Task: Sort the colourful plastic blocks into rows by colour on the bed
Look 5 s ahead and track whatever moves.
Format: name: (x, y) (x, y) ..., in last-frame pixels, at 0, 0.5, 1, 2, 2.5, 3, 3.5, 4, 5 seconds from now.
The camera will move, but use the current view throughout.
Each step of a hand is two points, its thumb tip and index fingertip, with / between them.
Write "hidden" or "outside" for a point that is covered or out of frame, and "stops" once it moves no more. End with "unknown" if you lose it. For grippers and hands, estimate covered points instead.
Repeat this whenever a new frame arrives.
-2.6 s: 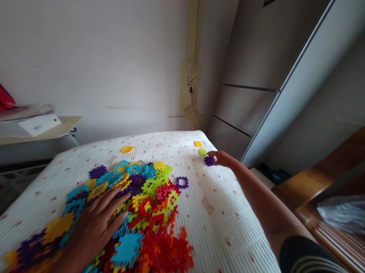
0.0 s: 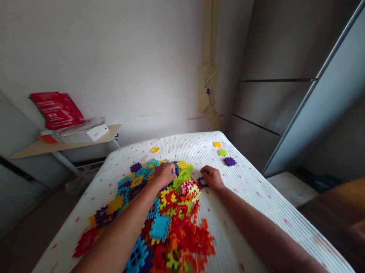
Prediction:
solid light blue block: (176, 172) (170, 172) (185, 190) (238, 172) stops
red window block: hidden hidden hidden hidden hidden hidden (184, 190) (187, 190) (172, 177)
left hand: (173, 175)/(173, 174) (169, 164)/(166, 165) (183, 189)/(178, 176) unknown
right hand: (205, 174)/(200, 174) (204, 174)/(200, 174) (216, 169)/(216, 163) (243, 177)/(235, 169) (240, 178)/(234, 172) (238, 167)/(235, 166) (191, 190)/(190, 188) (197, 196)/(199, 191) (192, 190)/(189, 184)

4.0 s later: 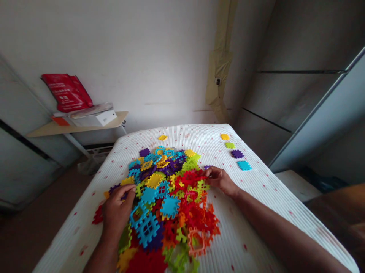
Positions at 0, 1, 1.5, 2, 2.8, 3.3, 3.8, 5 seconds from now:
solid red block: (147, 262) (147, 262) (147, 262) (147, 262) (147, 262) (147, 262) (125, 261) (253, 178)
red window block: (195, 176) (180, 163) stops
lime green cut-out block: hidden hidden hidden (193, 195) (213, 186) stops
left hand: (134, 189)/(134, 186) (133, 189)/(135, 187) (123, 190)/(127, 185) (127, 189)/(127, 186) (128, 189)/(130, 186) (127, 190)/(131, 186) (126, 189)/(128, 187) (132, 189)/(132, 188)
right hand: (205, 182)/(208, 178) (199, 177)/(197, 171) (200, 178)/(198, 174) (194, 189)/(193, 175) (185, 246)/(175, 218) (152, 261)/(144, 259) outside/(131, 264) (249, 181)/(252, 177)

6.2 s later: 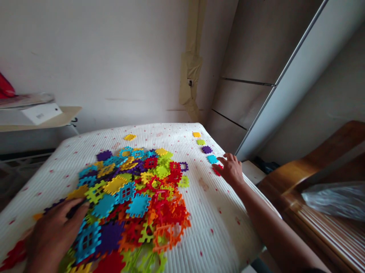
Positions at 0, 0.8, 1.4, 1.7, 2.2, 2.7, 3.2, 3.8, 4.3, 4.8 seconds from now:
solid light blue block: (139, 205) (139, 205) (139, 205) (139, 205) (139, 205) (141, 205) (130, 194) (145, 194) (189, 167) (212, 158)
left hand: (83, 201)/(83, 203) (85, 203)/(84, 200) (81, 204)/(83, 199) (76, 205)/(80, 200) (84, 205)/(92, 197) (134, 216)/(138, 212) (120, 202)/(120, 198) (140, 198)/(138, 193) (134, 197)/(131, 193) (116, 199)/(113, 195)
right hand: (215, 165)/(217, 160) (199, 147)/(200, 140) (178, 187)/(175, 187) (179, 184)/(176, 184) (180, 182)/(176, 182) (180, 183)/(177, 184) (179, 184)/(177, 186) (150, 205)/(145, 184) (192, 175)/(187, 162) (217, 163)/(210, 156)

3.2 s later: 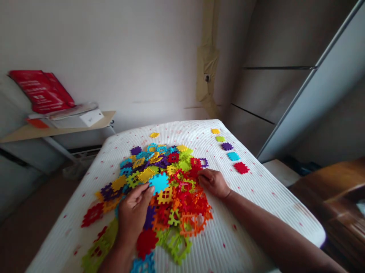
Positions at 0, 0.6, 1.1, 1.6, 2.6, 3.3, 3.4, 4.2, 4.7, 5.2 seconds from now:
solid light blue block: (159, 183) (172, 183) (210, 163) (233, 154) hidden (233, 156) stops
purple window block: hidden hidden hidden hidden hidden hidden (159, 162) (143, 167) (145, 177) (146, 175)
solid yellow block: (182, 148) (182, 148) (182, 148) (182, 148) (182, 148) (182, 148) (182, 148) (182, 148) (181, 147) (213, 130)
left hand: (152, 188)/(152, 185) (168, 186)/(165, 182) (164, 185)/(160, 182) (150, 185)/(147, 182) (134, 183)/(134, 179) (156, 161)/(155, 156) (162, 159)/(159, 152) (139, 168)/(137, 162) (143, 175)/(140, 169) (143, 174)/(142, 170)
right hand: (201, 178)/(199, 180) (176, 193)/(172, 175) (213, 170)/(208, 158) (238, 160)/(231, 152) (225, 158)/(220, 154) (200, 154)/(199, 156) (201, 153)/(199, 156) (190, 150)/(190, 147) (180, 150)/(182, 145) (211, 134)/(215, 130)

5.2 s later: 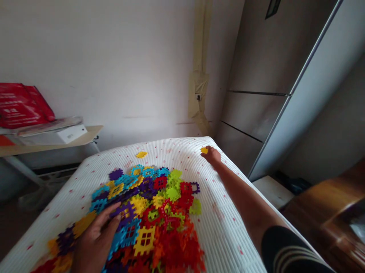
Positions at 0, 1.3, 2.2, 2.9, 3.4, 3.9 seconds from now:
solid yellow block: (141, 155) (141, 155) (138, 155) (168, 156) (170, 155) (203, 144)
right hand: (202, 154)/(206, 149) (204, 150)/(208, 148) (140, 157)/(138, 152) (168, 151)/(170, 153) (169, 160)/(171, 153) (201, 146)/(205, 143)

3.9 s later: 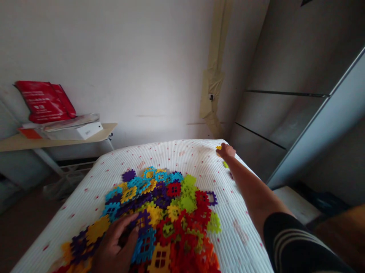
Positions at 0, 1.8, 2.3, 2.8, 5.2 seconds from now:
solid purple block: (129, 175) (129, 175) (129, 175) hidden (237, 173)
left hand: (137, 225)/(137, 216) (116, 214)/(124, 202) (131, 179)/(128, 173) unknown
right hand: (217, 150)/(220, 147) (197, 183)/(196, 177) (198, 180)/(198, 181) (198, 180)/(198, 181) (242, 180)/(232, 171)

